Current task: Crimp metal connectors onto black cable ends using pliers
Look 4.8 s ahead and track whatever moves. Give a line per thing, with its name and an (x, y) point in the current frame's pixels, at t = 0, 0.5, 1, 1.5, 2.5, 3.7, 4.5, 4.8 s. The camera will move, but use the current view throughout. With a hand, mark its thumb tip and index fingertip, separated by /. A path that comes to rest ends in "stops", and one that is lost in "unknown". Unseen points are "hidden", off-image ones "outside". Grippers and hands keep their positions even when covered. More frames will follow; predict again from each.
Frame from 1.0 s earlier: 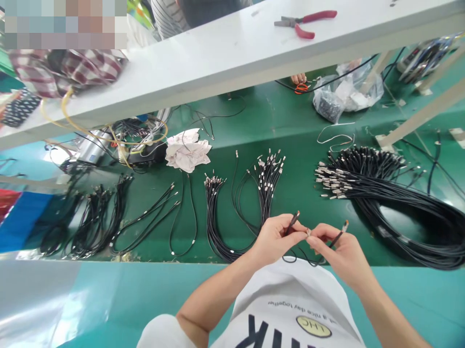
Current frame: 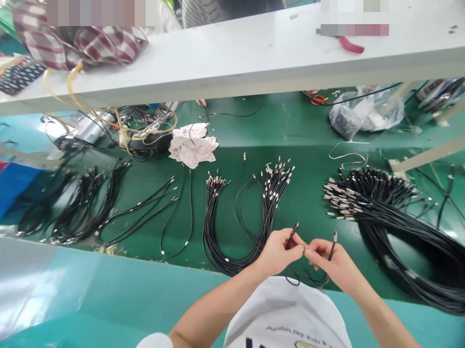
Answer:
small bunch of black cables: (309, 275) (308, 243) (301, 249) (302, 246) (305, 244) (306, 242) (310, 236) (309, 237)
left hand: (305, 247)/(303, 248) (303, 200)/(302, 203) (248, 180)/(245, 177) (234, 186)/(228, 179) stops
right hand: (305, 252)/(309, 260) (302, 192)/(301, 196) (303, 188)/(305, 184) (299, 187)/(302, 181) stops

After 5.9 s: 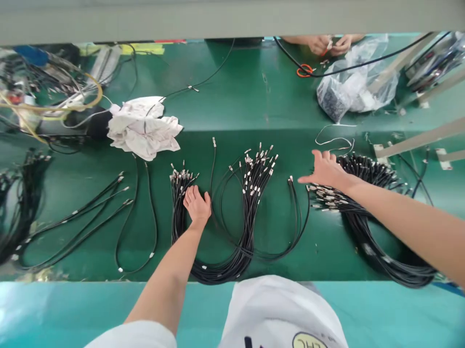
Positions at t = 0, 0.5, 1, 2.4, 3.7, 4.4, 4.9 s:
left hand: (207, 193)/(197, 184) (204, 192)/(195, 184) (253, 194)/(253, 184) (259, 198)/(257, 184) (216, 241)/(212, 227) (192, 237)/(185, 226) (199, 231)/(189, 223)
right hand: (299, 179)/(317, 150) (288, 170)/(308, 160) (286, 164)/(305, 157) (257, 232)/(254, 228) unknown

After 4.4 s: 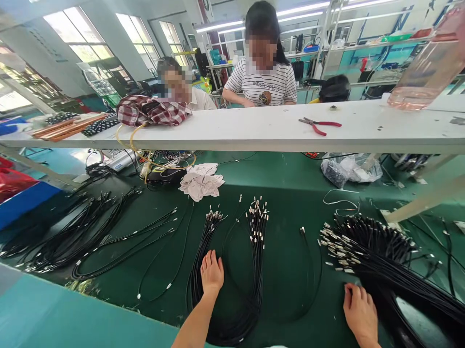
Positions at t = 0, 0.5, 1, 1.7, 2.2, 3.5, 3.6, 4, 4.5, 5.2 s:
green-handled pliers: hidden hidden hidden hidden hidden (258, 188) (258, 188) (253, 191) (245, 196) (303, 329)
small bunch of black cables: (294, 315) (294, 315) (288, 314) outside outside (307, 277) stops
single black cable with metal connector: hidden hidden hidden hidden hidden (257, 203) (255, 203) (250, 206) (249, 221) (275, 257)
left hand: (220, 259)/(216, 250) (224, 258)/(218, 250) (229, 259)/(223, 250) (277, 271)/(293, 281) (284, 231)/(290, 239) (264, 198)/(265, 202) unknown
right hand: (346, 292)/(346, 289) (343, 283)/(345, 284) (304, 260)/(307, 258) (409, 322)/(408, 334) (397, 320)/(384, 318) (278, 201)/(274, 197) (267, 191)/(260, 189) (250, 191)/(250, 195) (244, 195)/(244, 196) (303, 316)/(296, 313)

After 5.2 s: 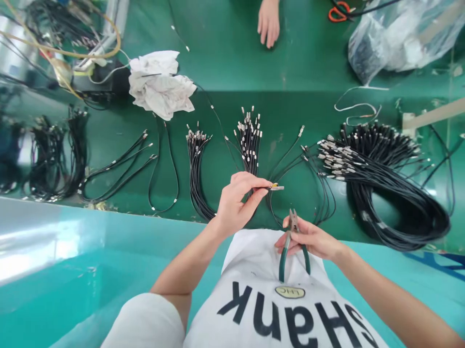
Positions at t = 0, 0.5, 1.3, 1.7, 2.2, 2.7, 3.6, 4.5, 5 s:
green-handled pliers: (294, 240) (323, 243) (328, 230) (322, 226) (320, 228) (337, 250) (324, 222) (327, 218) (329, 217)
single black cable with metal connector: (267, 189) (291, 202) (289, 218) (294, 225) (294, 225) (300, 234) (290, 212) (295, 218) (295, 217)
left hand: (264, 190)/(271, 186) (286, 206)/(295, 202) (286, 222)/(295, 220) (288, 227)/(297, 227) (289, 227)/(297, 227) (294, 233)/(303, 236) (290, 218)/(293, 215) (297, 221)/(300, 221) (296, 220)/(297, 220)
right hand: (296, 233)/(288, 227) (318, 236)/(312, 249) (325, 247)/(335, 226) (319, 244)/(340, 222) (321, 245)/(347, 245) (335, 267)/(370, 277) (328, 234)/(344, 208) (334, 230)/(347, 209) (339, 224)/(354, 206)

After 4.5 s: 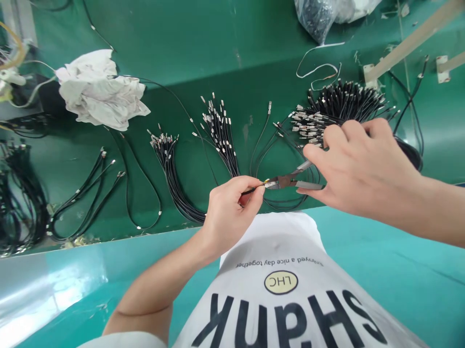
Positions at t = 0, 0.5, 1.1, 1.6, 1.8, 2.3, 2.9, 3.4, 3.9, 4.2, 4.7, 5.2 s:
green-handled pliers: (294, 180) (295, 178) (291, 176) (290, 177) (289, 178) (286, 175) (286, 177) (286, 172) (288, 177) (287, 180) stops
left hand: (260, 190)/(264, 190) (258, 190)/(261, 190) (257, 183)/(259, 187) (261, 184)/(261, 189) (260, 184)/(261, 188) (259, 183)/(259, 186) (255, 180)/(257, 185) (256, 181)/(257, 186) stops
right hand: (299, 188)/(311, 164) (303, 181)/(316, 159) (303, 178)/(322, 155) (302, 176)/(319, 160) (298, 175)/(312, 160) (292, 177)/(305, 157) (291, 181)/(305, 163) (297, 169)/(305, 161) (295, 181)/(309, 161) (300, 180)/(312, 167) (292, 183)/(311, 158) (300, 182)/(315, 163)

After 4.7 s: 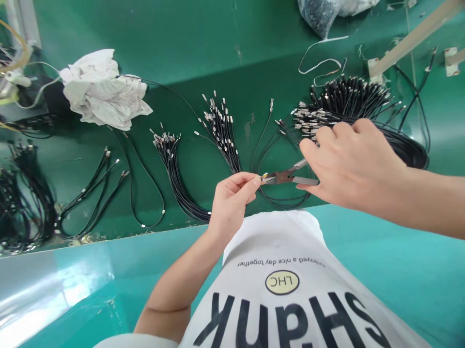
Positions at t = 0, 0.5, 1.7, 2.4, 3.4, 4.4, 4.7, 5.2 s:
green-handled pliers: (291, 176) (291, 178) (290, 182) (289, 178) (299, 184) (314, 202) (311, 208) (303, 197)
single black cable with metal connector: (260, 179) (260, 180) (260, 183) (262, 182) (258, 186) (275, 205) (280, 209) (269, 200)
left hand: (261, 180)/(263, 184) (260, 181)/(262, 186) (261, 183)/(262, 186) (262, 184)/(262, 189) (260, 190)/(262, 189) (273, 205)/(279, 205) (278, 210)/(284, 210) (262, 202)/(262, 202)
right hand: (295, 180)/(314, 154) (304, 179)/(318, 160) (304, 184)/(315, 171) (308, 170)/(315, 169) (310, 197)/(320, 185) (325, 221)/(338, 207) (323, 225)/(339, 218) (316, 201)/(324, 199)

